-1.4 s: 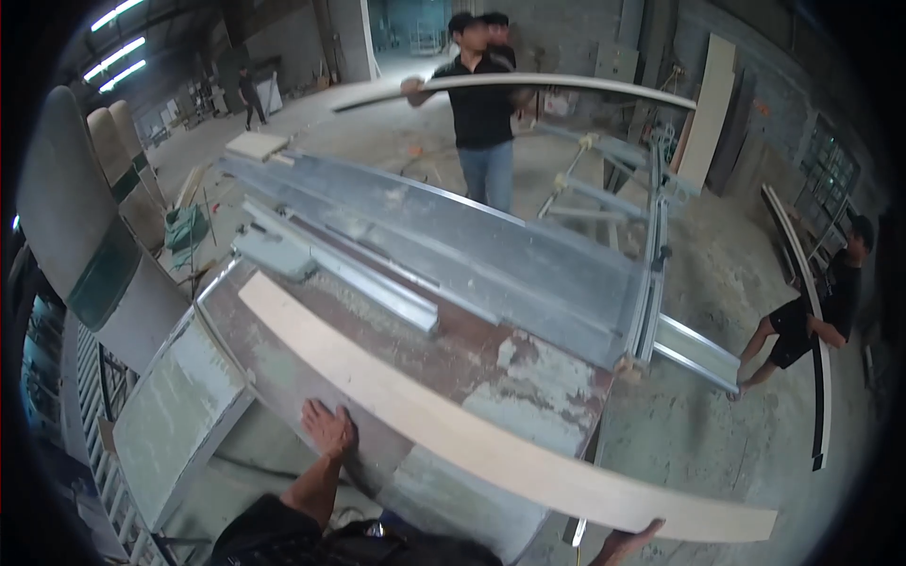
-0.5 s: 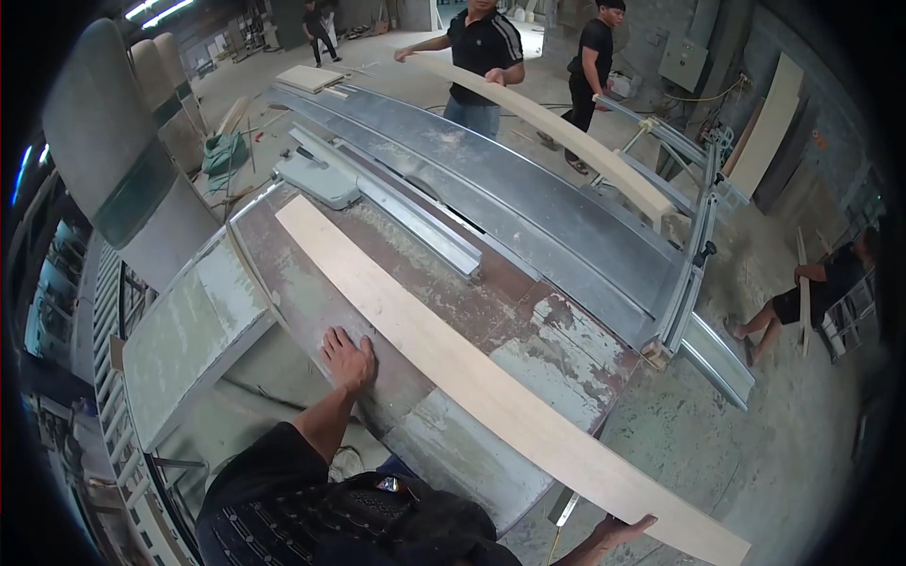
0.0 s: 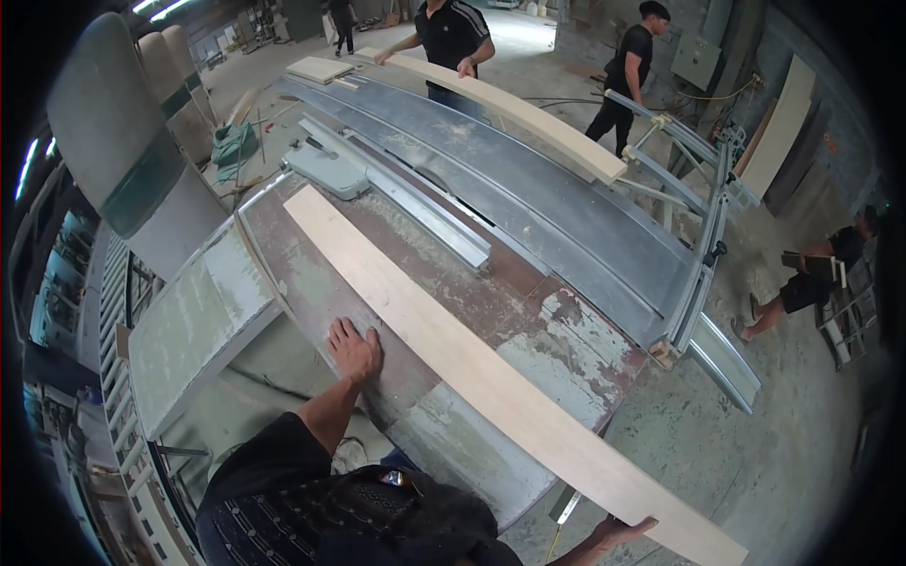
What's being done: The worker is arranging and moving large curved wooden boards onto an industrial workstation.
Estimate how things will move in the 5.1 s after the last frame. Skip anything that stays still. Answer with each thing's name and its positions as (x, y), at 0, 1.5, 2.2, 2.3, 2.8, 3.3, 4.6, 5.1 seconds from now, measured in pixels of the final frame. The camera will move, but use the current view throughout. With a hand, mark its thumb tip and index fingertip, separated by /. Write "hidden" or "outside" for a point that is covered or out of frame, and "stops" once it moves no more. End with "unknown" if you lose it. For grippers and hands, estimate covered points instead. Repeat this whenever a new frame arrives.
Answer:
stack of long pale wooden boards: (470, 371) (594, 453) (589, 415) (573, 409) (554, 439) (589, 480) (550, 497) (550, 497)
left hand: (371, 332)/(343, 320) (388, 308)/(371, 294) (556, 409)/(543, 402) (556, 419)/(530, 407) (569, 456)/(551, 445) (644, 522)/(622, 517) (736, 399)/(716, 402) (727, 384)/(707, 392)
right hand: (656, 519)/(656, 504) (629, 493)/(620, 480) outside outside outside (723, 551)/(715, 553) (763, 393)/(757, 390) (758, 315)/(754, 317)

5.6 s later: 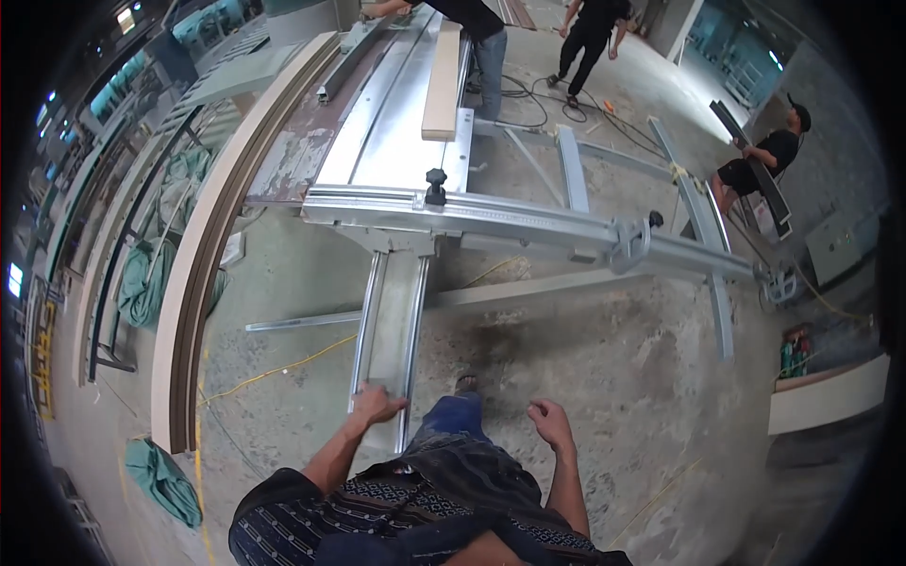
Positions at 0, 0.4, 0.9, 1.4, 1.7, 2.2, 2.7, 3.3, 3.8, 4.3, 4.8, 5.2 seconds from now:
left hand: (404, 400)/(384, 391) (389, 258)/(384, 266) (386, 176)/(379, 191) (385, 187)/(378, 205) (394, 196)/(385, 203) (386, 192)/(383, 194) (388, 190)/(383, 196) (384, 193)/(382, 198) (385, 192)/(382, 198) (387, 193)/(383, 199) (383, 190)/(380, 193) (295, 233)/(296, 238)
right hand: (528, 408)/(531, 403) (569, 290)/(566, 291) (557, 214)/(560, 214) (552, 218)/(556, 229) (553, 219)/(556, 230) stops

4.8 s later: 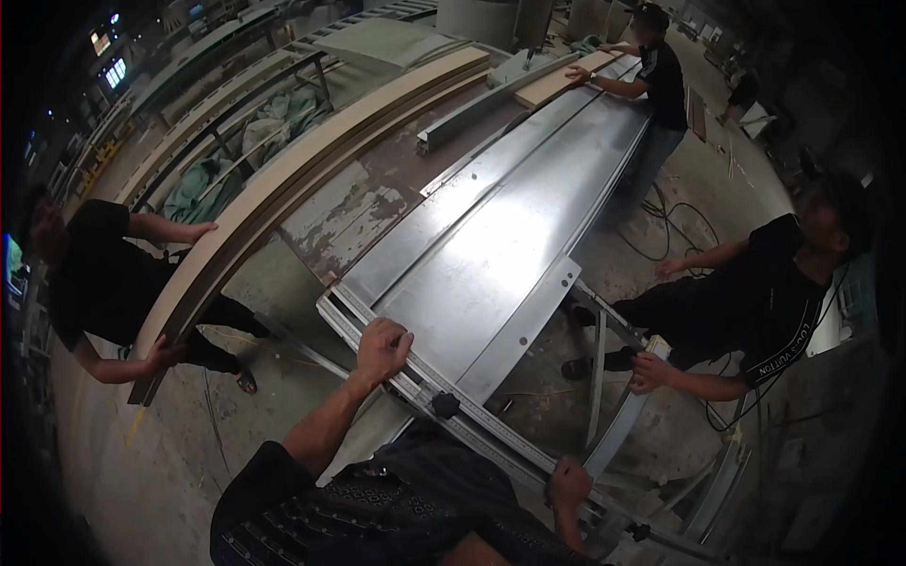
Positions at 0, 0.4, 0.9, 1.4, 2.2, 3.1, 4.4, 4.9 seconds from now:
left hand: (408, 337)/(403, 338) (305, 315)/(306, 316) (302, 234)/(294, 251) (301, 235)/(294, 257) (301, 243)/(296, 246) (302, 236)/(292, 256) (301, 238)/(290, 254) (299, 244)/(294, 244)
right hand: (564, 460)/(563, 471) (567, 460)/(564, 470) (571, 466)/(567, 476) (577, 476)/(573, 477) (573, 475)/(570, 474) (455, 206)/(480, 191) (471, 277)/(474, 284) (478, 293)/(484, 302)

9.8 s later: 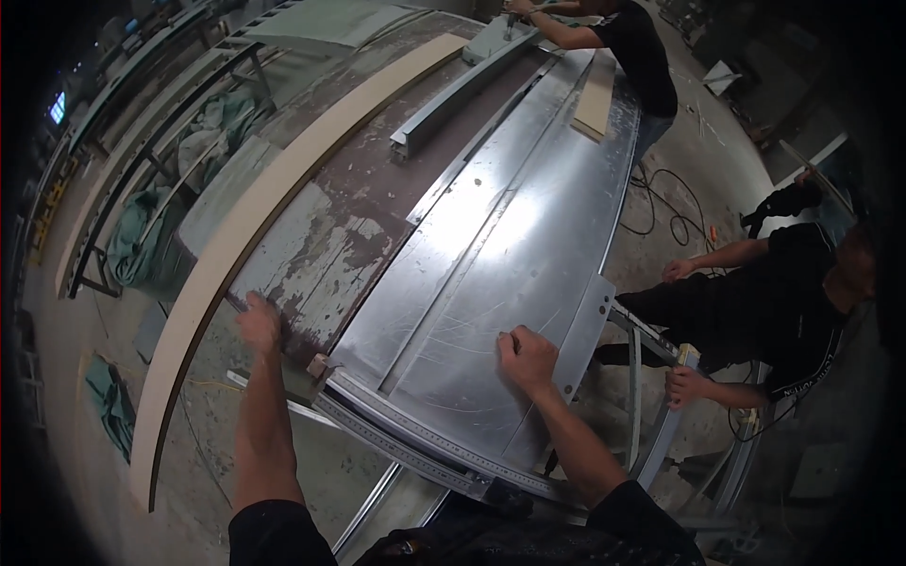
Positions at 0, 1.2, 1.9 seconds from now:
stack of long pale wooden boards: (219, 258) (204, 298) (229, 351)
left hand: (252, 293)/(248, 316) (168, 349)/(187, 354) (182, 544)/(185, 519)
right hand: (506, 336)/(515, 346) (517, 322)/(526, 331) (267, 278)/(265, 282)

